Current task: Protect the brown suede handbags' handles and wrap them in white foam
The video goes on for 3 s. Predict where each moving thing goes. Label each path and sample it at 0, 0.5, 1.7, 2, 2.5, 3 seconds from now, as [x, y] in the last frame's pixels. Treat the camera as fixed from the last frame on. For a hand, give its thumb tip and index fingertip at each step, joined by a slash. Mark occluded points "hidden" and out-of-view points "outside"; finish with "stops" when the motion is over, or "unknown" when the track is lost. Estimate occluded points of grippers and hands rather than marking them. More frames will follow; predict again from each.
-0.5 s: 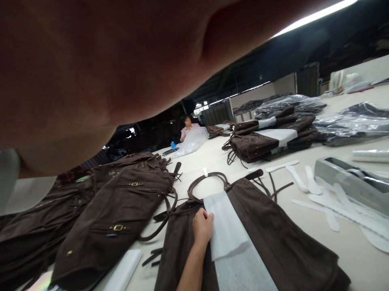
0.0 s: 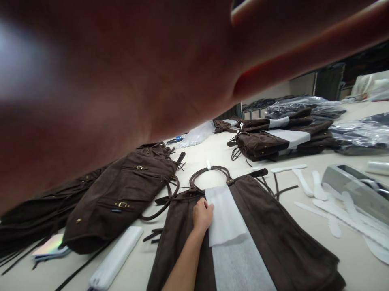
white foam wrap sheet: [231, 241] [231, 244] [231, 246] [236, 248] [232, 252] [232, 247]
left hand: [210, 206]/[208, 209] [210, 207]/[208, 210] [211, 209]/[209, 211] [211, 210]/[208, 204] [223, 222]/[226, 202] [227, 227]/[227, 204]

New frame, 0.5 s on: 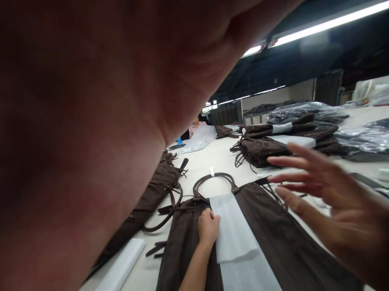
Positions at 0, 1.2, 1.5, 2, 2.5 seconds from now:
white foam wrap sheet: [239, 257] [239, 260] [245, 263] [241, 267] [241, 261]
left hand: [215, 216]/[214, 219] [216, 218]/[214, 220] [217, 219]/[213, 212] [230, 233]/[232, 211] [234, 239]/[233, 213]
right hand: [271, 190]/[274, 156] [230, 245]/[221, 224] [233, 248]/[221, 229] [239, 255]/[227, 240] [249, 253]/[242, 253]

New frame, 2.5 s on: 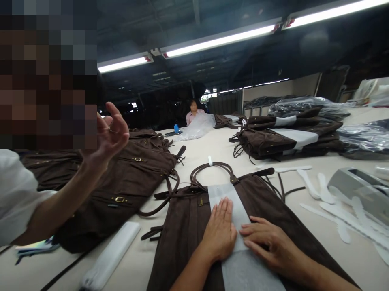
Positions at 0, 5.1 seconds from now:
white foam wrap sheet: [238, 248] [234, 229]
left hand: [231, 227]/[231, 203] [225, 221]/[226, 201]

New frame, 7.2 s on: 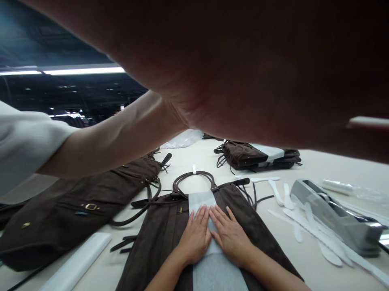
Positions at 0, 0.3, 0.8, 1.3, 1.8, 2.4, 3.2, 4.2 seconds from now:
left hand: [208, 231]/[210, 211] [207, 231]/[210, 211] [207, 232]/[210, 213] [204, 235]/[207, 214] [203, 238]/[207, 215] stops
right hand: [213, 232]/[207, 213] [215, 225]/[208, 208] [202, 208]/[199, 200] [211, 237]/[206, 214] [215, 248]/[208, 223] stops

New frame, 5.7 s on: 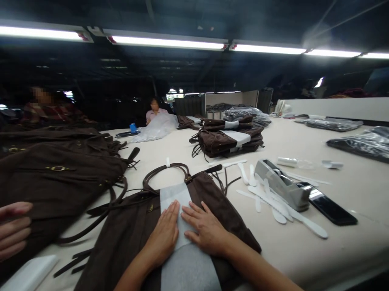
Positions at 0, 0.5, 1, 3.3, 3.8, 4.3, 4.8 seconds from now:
white foam wrap sheet: [184, 244] [185, 242] [185, 241] hidden hidden [184, 232] [186, 244]
piece of clear tape: hidden hidden hidden hidden [310, 184] [316, 201] [191, 238]
right hand: [185, 236]/[180, 215] [201, 243]/[192, 232] [250, 195]/[249, 193] [292, 176]/[299, 180] [312, 185]/[320, 194] [324, 200]/[326, 208] [188, 241]/[192, 245]

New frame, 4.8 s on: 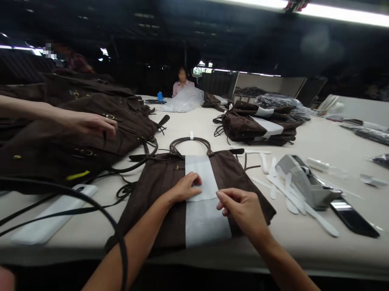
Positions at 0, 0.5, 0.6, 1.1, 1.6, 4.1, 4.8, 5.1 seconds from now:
piece of clear tape: [215, 195] [206, 199] [206, 200] [209, 204] [210, 196] [210, 196] hidden hidden
right hand: [217, 194]/[217, 199] [208, 196]/[209, 195] [208, 197]/[211, 194] [212, 210]/[220, 205] [353, 177]/[356, 179] unknown

